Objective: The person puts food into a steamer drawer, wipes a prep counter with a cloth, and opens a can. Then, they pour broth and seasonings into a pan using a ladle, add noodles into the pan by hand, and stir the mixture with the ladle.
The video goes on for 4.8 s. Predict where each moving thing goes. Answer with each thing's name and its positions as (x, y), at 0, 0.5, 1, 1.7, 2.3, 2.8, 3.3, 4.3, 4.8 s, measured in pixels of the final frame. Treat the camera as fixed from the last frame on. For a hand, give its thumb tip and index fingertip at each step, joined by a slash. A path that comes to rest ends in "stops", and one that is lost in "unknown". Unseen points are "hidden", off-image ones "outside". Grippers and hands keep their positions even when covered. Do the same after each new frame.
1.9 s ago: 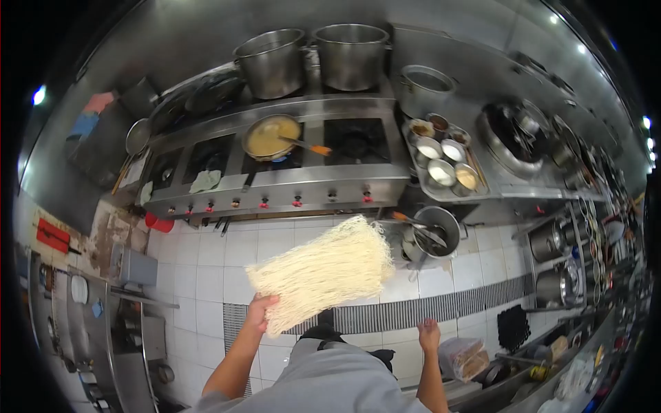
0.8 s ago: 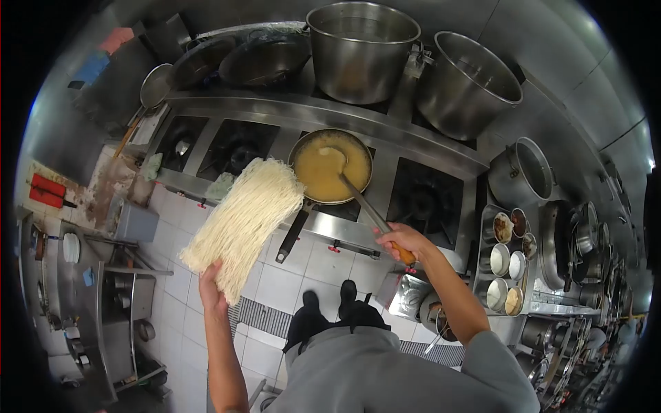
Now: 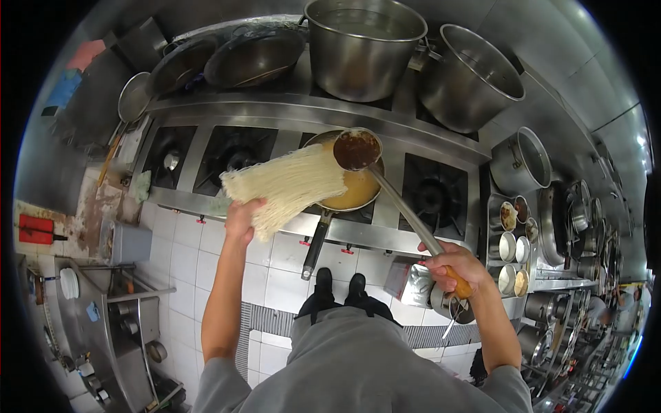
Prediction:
large block of dried noodles: (286, 186) (314, 169) (333, 169) (348, 172) (335, 178) (335, 178) (335, 178) (335, 178) hidden
long steel ladle with orange handle: (403, 210) (382, 215) (403, 217) (415, 193) (379, 225) (371, 224) (366, 227) (346, 204) hidden
left hand: (262, 200)/(259, 188) (313, 160)/(307, 154) (331, 159)/(325, 152) (352, 182)/(351, 173) (269, 228)/(270, 218) (321, 253)/(319, 254) (322, 253)/(318, 257) (295, 266)/(292, 254) (414, 378)/(426, 374)
right hand: (431, 262)/(421, 251) (389, 267)/(386, 251) (407, 266)/(407, 255) (432, 244)/(435, 227) (410, 279)/(413, 258) (394, 267)/(397, 243) (391, 283)/(395, 261) (423, 389)/(430, 389) outside

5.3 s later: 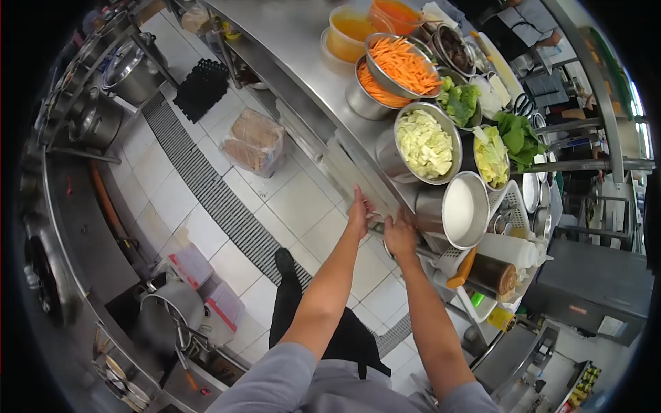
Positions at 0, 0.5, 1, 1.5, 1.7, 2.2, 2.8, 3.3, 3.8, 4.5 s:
translucent plastic noodle bin: (356, 181) (327, 207) stops
thin loose bunch of dried noodles: hidden (337, 214) (339, 209) (364, 214) (375, 217) (380, 226) (382, 224) (380, 226) (331, 227) (323, 230)
left hand: (355, 185)/(368, 196) (292, 243)/(305, 246) (302, 240)/(307, 249) (276, 241)/(273, 239) (313, 219)/(306, 207) (363, 232)/(362, 224) (337, 221)/(334, 218) (350, 235)/(347, 232) (338, 214)/(333, 211) (340, 204)/(338, 197)
right hand: (389, 218)/(401, 209) (388, 218)/(401, 207) (340, 214)/(360, 222) (382, 224)/(377, 223) (390, 227)/(383, 225) (393, 231)/(385, 226) (396, 231)/(386, 226) (396, 232)/(387, 226) (357, 221)/(352, 218) (346, 213)/(343, 209)

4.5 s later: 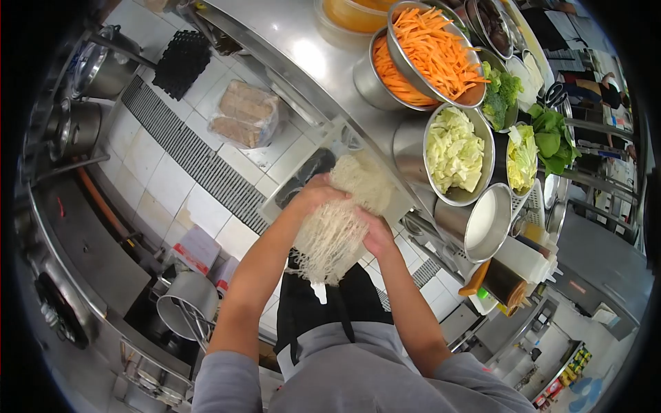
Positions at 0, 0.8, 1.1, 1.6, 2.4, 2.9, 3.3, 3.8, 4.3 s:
thin loose bunch of dried noodles: (333, 229) (330, 217) (335, 213) (329, 213) (322, 214) (314, 214) (329, 221) (325, 226) (326, 231)
left hand: (349, 197)/(346, 184) (334, 190)/(326, 176) (334, 188)/(326, 173) (339, 190)/(329, 169) (339, 177)/(330, 170) (337, 168)/(327, 156) (317, 224)/(301, 190) (321, 226)/(325, 213) (316, 217)/(319, 208)
right hand: (356, 208)/(353, 199) (356, 188)/(364, 184) (363, 189)/(370, 183) (362, 191)/(374, 183) (353, 186)/(357, 187) (363, 192)/(365, 194) (373, 195)/(380, 190) (340, 239)/(335, 242) (357, 253)/(355, 253)

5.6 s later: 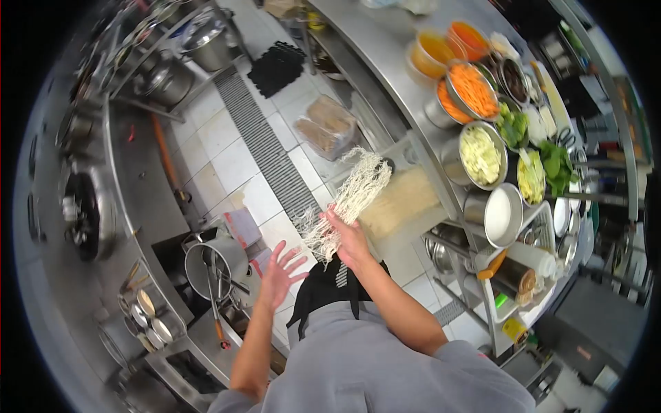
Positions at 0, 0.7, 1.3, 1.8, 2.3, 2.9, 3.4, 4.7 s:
long steel ladle with orange handle: hidden outside outside outside (233, 401) (245, 410) outside outside
thin loose bunch of dried noodles: (349, 203) (245, 322) outside outside outside outside outside outside
left hand: (271, 257)/(287, 245) (262, 342)/(255, 333) outside outside outside outside outside outside
right hand: (329, 213)/(328, 209) (245, 320)/(238, 313) outside outside outside outside outside outside

